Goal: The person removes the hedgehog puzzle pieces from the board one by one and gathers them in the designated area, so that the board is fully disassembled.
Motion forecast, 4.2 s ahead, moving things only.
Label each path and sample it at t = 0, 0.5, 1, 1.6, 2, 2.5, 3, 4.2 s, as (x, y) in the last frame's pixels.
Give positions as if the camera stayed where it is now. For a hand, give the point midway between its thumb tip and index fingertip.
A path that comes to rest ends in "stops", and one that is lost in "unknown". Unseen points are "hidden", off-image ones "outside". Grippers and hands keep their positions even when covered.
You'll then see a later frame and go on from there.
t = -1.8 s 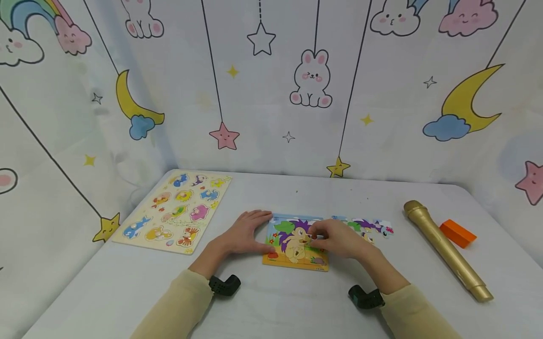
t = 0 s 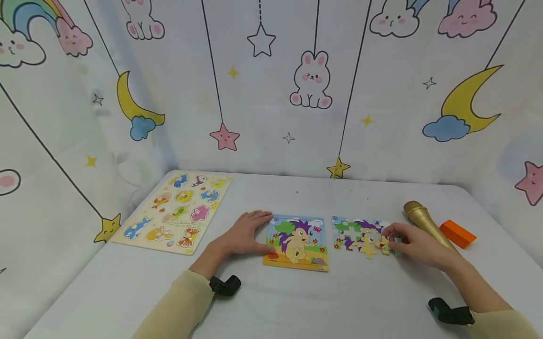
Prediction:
right hand: (387, 243) (388, 243) (386, 241) (338, 224) (300, 230) (283, 241) (279, 250) (279, 241)

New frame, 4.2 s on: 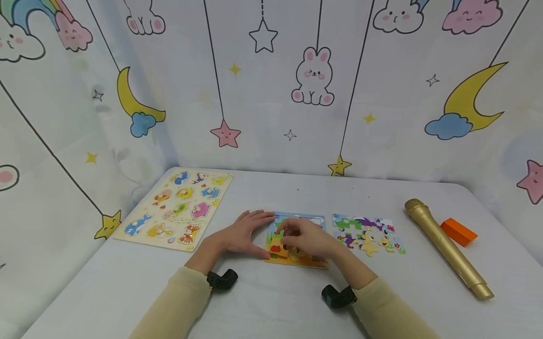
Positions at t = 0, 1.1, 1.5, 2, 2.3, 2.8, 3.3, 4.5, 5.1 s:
corner puzzle piece with red apple: (277, 246) (339, 254) (350, 262) stops
right hand: (280, 238) (337, 246) (346, 253) (345, 255) (344, 257) (334, 240) (306, 235) (302, 253) (303, 243)

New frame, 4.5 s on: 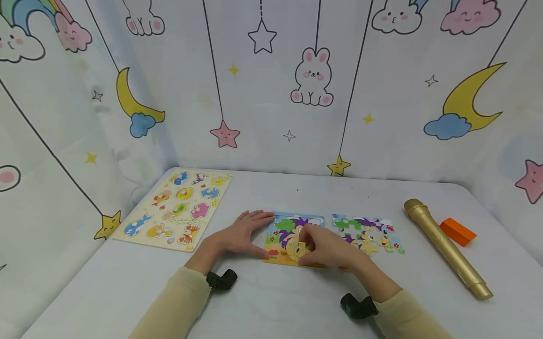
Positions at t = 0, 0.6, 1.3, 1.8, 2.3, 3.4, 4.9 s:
puzzle piece with hedgehog belly and feet: (295, 250) (295, 245) (337, 249) (367, 260) (373, 264) stops
right hand: (301, 253) (302, 243) (341, 245) (374, 256) (381, 261) (372, 246) (311, 252)

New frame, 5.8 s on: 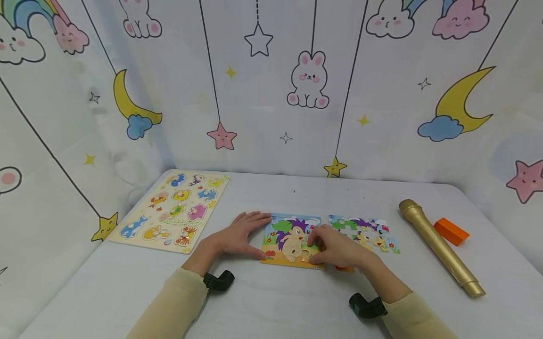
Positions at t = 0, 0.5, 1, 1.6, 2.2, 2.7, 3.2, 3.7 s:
corner puzzle piece with gray stone: (311, 254) (312, 252) (312, 250) (353, 243) (391, 264) (392, 266) (392, 267) hidden
right hand: (310, 254) (311, 249) (311, 247) (351, 241) (390, 256) (392, 259) (393, 260) unknown

